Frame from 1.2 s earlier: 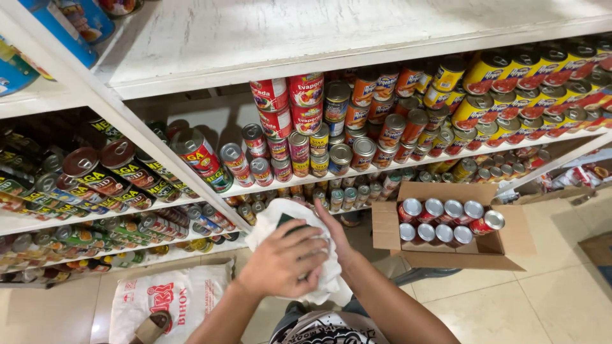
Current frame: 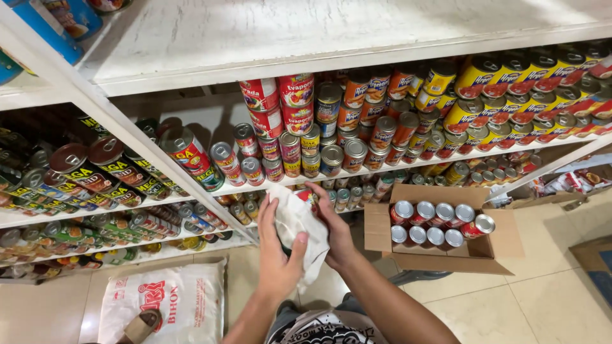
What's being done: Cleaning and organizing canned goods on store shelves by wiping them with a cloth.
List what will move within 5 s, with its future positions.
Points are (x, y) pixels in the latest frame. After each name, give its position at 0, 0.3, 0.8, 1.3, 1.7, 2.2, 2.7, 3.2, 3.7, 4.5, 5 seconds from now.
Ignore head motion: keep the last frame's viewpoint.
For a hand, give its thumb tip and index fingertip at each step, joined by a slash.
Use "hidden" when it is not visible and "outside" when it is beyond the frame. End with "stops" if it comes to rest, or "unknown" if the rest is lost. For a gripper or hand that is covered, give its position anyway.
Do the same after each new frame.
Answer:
red evaporated milk can: (306, 210) (305, 212) (307, 219) (329, 191) (319, 197) (309, 206) (297, 208) (290, 209) (303, 204) (303, 225) (303, 223)
white cloth: (299, 232) (295, 239) (303, 268) (312, 244) (308, 229) (289, 243) (270, 249) (266, 249) (264, 242) (281, 240) (289, 243)
left hand: (304, 233)/(276, 200) (289, 233)/(271, 205) (278, 226)/(300, 212) (287, 231)/(293, 228) (322, 232)/(304, 215) (333, 239)/(321, 225) (318, 242)/(311, 223) (313, 239)/(306, 230) (309, 230)/(306, 217) (255, 202)/(274, 201) (292, 229)/(274, 201)
right hand: (321, 200)/(303, 183) (309, 226)/(310, 190) (297, 241)/(324, 199) (349, 178)/(344, 173) (345, 175)/(328, 182) (333, 179)/(306, 193) (317, 187)/(298, 198) (308, 186)/(288, 201) (319, 180)/(298, 193) (315, 200)/(311, 185) (299, 210)/(298, 189)

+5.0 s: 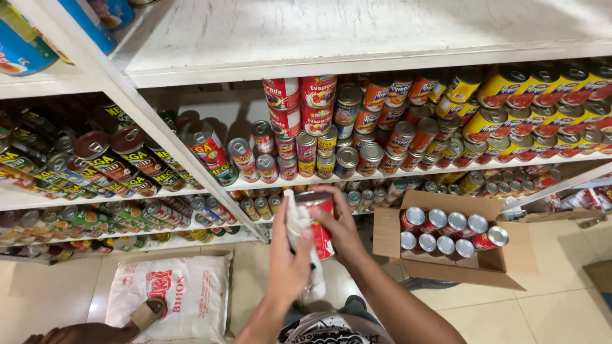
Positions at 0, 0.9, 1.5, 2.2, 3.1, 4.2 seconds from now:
red evaporated milk can: (317, 225) (309, 228) (324, 258) (343, 264) (321, 262) (301, 234)
white cloth: (302, 244) (297, 239) (287, 251) (312, 256) (290, 230) (279, 235)
left hand: (306, 230)/(289, 201) (315, 259)/(299, 221) (301, 217)/(319, 201) (332, 230)/(328, 210) (272, 217)/(281, 200) (265, 224)/(266, 199)
right hand: (314, 211)/(314, 190) (323, 209)/(304, 208) (319, 261)/(303, 222) (347, 279)/(320, 242) (323, 272)/(304, 233) (300, 235)/(299, 208)

